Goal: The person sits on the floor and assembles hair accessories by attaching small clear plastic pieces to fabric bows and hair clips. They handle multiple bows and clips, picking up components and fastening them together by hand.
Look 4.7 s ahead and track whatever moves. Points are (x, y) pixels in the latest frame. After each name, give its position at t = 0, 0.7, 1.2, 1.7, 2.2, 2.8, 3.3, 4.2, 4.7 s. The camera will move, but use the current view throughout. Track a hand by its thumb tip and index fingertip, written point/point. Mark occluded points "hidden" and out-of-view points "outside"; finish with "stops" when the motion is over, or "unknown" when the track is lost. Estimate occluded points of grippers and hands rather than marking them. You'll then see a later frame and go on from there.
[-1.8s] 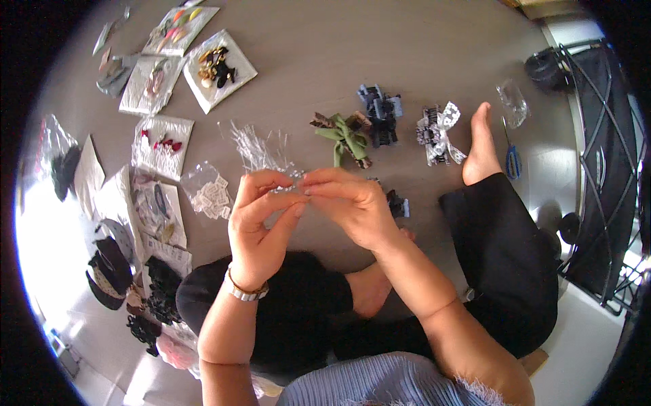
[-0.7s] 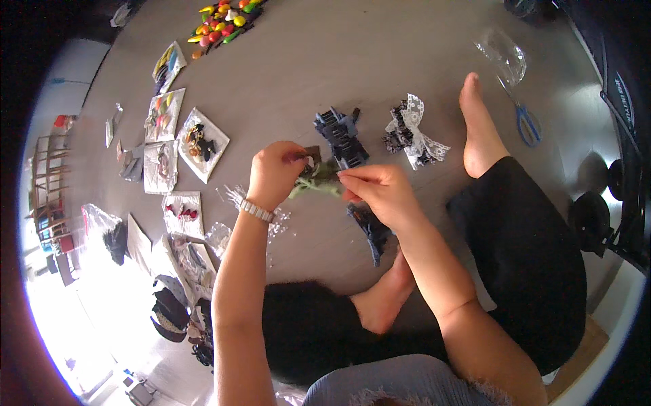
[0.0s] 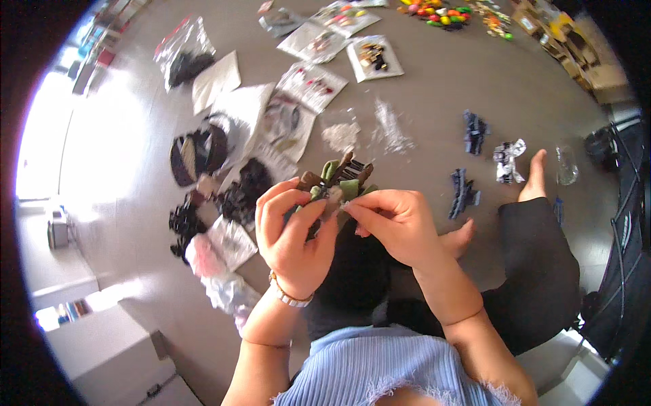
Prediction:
green and brown bow claw clip: (341, 183) (295, 242) (285, 241) (285, 236) (284, 235) (290, 236) (295, 240) (445, 94) (458, 100)
left hand: (328, 210)/(322, 203) (290, 255)/(287, 245) (285, 253)/(282, 251) (293, 258)/(293, 250) (299, 259)/(293, 251) (298, 261)/(289, 258) (284, 254)/(268, 241) (422, 90)/(426, 88) (409, 95)/(411, 93)
right hand: (352, 210)/(347, 208) (312, 250)/(308, 248) (317, 246)/(311, 245) (313, 254)/(309, 244) (311, 255)/(305, 247) (312, 262)/(305, 256) (317, 251)/(312, 240) (474, 132)/(494, 120) (470, 134)/(485, 128)

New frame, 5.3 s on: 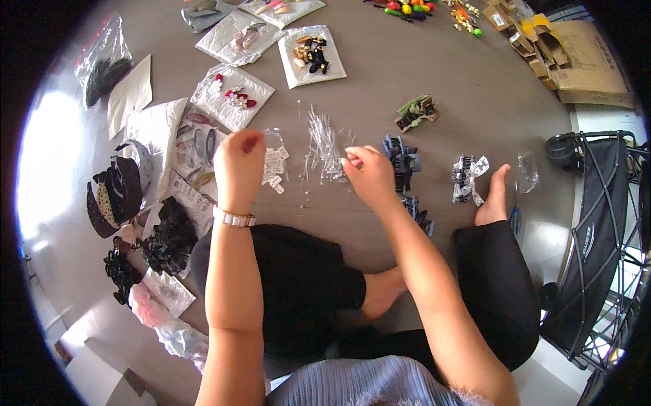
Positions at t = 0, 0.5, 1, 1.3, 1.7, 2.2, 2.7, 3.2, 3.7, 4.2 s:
clear bag of white tags: (274, 159) (274, 159) (270, 151) (292, 142) (291, 132) (289, 121) (270, 130) (250, 141) stops
clear plastic loop fastener: hidden hidden (345, 160) (346, 160) hidden hidden hidden hidden (338, 161) (329, 239)
small white tag: hidden hidden hidden (293, 160) (276, 157) (283, 153) (235, 132) (235, 134) (304, 154) (303, 153)
left hand: (259, 144)/(263, 140) (278, 182)/(273, 178) (282, 177)/(280, 177) (287, 153)/(285, 153) (273, 154)/(274, 150) (280, 150)/(285, 146) (231, 128)/(233, 121) (226, 134)/(227, 130) (293, 160)/(294, 153) (294, 160)/(294, 154)
right hand: (343, 162)/(349, 152) (336, 149)/(339, 149) (343, 154)/(342, 154) (347, 153)/(342, 152) (335, 153)/(331, 149) (288, 147)/(294, 134) (303, 123)/(300, 129) (285, 184)/(285, 183) (335, 187)/(337, 159) (324, 187)/(313, 190)

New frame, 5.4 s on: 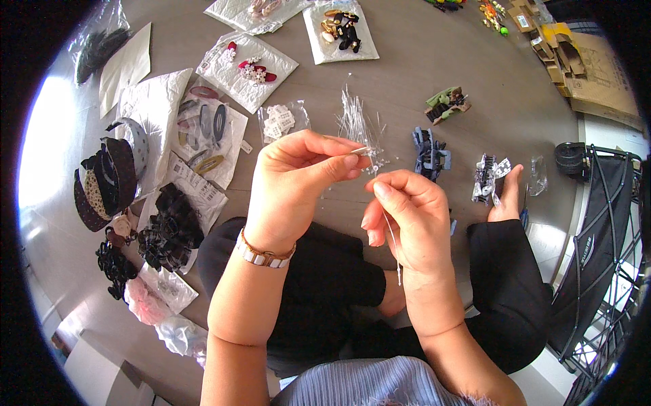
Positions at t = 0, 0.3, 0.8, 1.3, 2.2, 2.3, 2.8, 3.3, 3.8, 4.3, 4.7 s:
clear plastic loop fastener: (394, 244) (393, 240) (397, 249) (388, 248) (354, 158) (361, 156) (401, 181) (436, 192) (464, 193) (451, 187) (444, 165)
small white tag: (361, 151) (370, 164) (363, 171) (356, 168) (346, 162) (350, 162) (384, 177) hidden hidden hidden hidden
left hand: (349, 160)/(347, 153) (359, 164)/(361, 169) (357, 163)/(357, 175) (352, 149)/(358, 157) (314, 110)/(322, 112) (323, 119)/(329, 121) (384, 169)/(382, 169) (434, 195)/(432, 191) (460, 198)/(459, 195) (453, 193)/(454, 188) (430, 165)/(436, 155)
right hand: (384, 184)/(368, 185) (383, 181)/(367, 182) (373, 185)/(361, 185) (365, 186)/(354, 181) (355, 167)/(358, 147) (363, 165)/(368, 147) (429, 179)/(422, 165) (438, 196)/(434, 185) (469, 194)/(466, 188) (450, 195)/(444, 193) (444, 171)/(443, 168)

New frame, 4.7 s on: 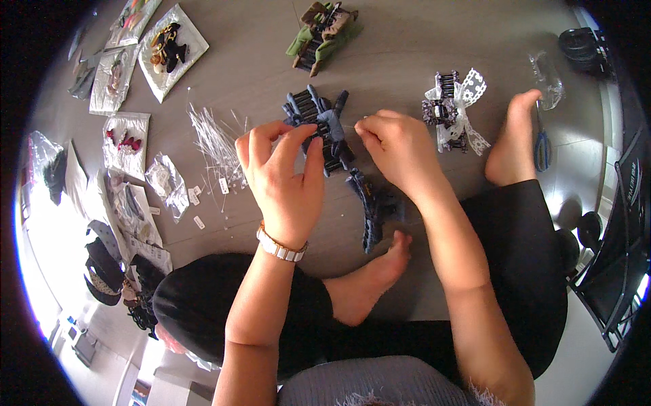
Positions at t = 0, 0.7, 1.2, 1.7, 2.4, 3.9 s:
clear plastic loop fastener: (363, 122) hidden hidden hidden hidden (359, 137)
left hand: (313, 145)/(310, 129) (319, 141)/(318, 129) (318, 135)/(312, 128) (315, 137)/(318, 132) (312, 134)/(309, 123) (329, 142)/(329, 134)
right hand: (365, 130)/(365, 125) (344, 137)/(342, 130) (338, 140)/(336, 132) (336, 143)/(331, 136) (334, 136)/(328, 130) (365, 137)/(372, 122)

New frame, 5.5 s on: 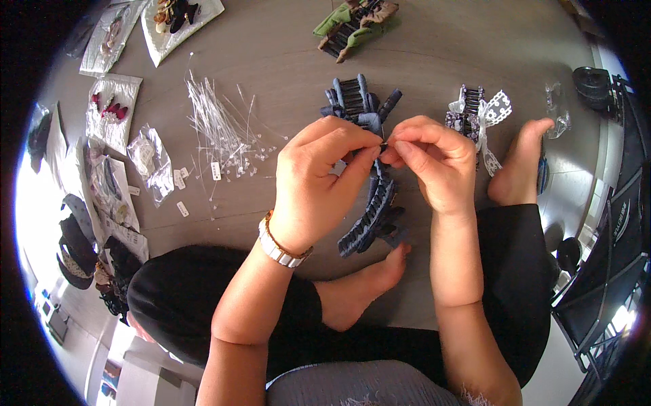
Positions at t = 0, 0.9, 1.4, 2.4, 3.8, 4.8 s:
blue bow claw clip: (359, 109) (359, 109) (359, 109) (359, 109) (365, 124) (379, 9)
left hand: (368, 151)/(372, 141) (369, 152)/(372, 145) (374, 154)/(372, 146) (374, 153)/(372, 148) (317, 125)/(331, 102) (273, 111)/(279, 93)
right hand: (395, 147)/(396, 138) (399, 143)/(397, 132) (392, 152)/(397, 140) (387, 149)/(389, 140) (369, 155)/(385, 104) (402, 54)/(421, 44)

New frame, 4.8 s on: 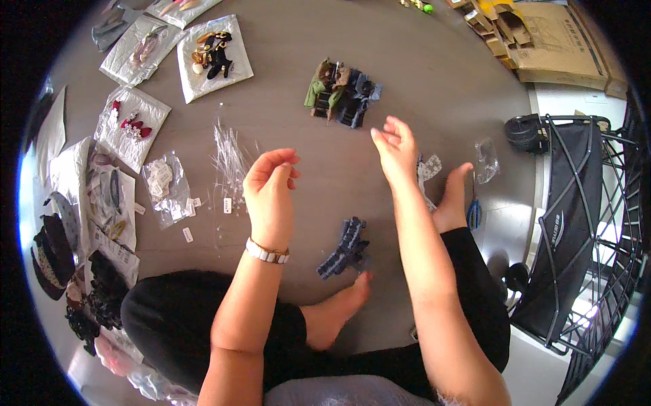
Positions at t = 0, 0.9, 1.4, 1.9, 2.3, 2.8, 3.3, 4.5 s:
blue bow claw clip: (345, 249) (332, 204) (335, 194) stops
clear plastic loop fastener: hidden hidden hidden hidden (273, 139) (342, 221) (385, 247) (379, 250)
small white tag: (187, 234) (187, 234) hidden hidden hidden (236, 231) (342, 249) (371, 256)
left hand: (287, 165)/(293, 153) (178, 216)/(173, 212) (191, 224)/(184, 222) (193, 222)/(186, 221) (191, 221)/(186, 220) (239, 231)/(242, 227) (318, 222)/(341, 218) (369, 266)/(371, 255)
right hand: (367, 131)/(380, 123) (333, 179)/(340, 173) (277, 173)/(284, 166) (277, 169)/(282, 165) (282, 170)/(287, 166) (350, 222)/(338, 212) (405, 265)/(404, 270) (382, 262)/(381, 256)

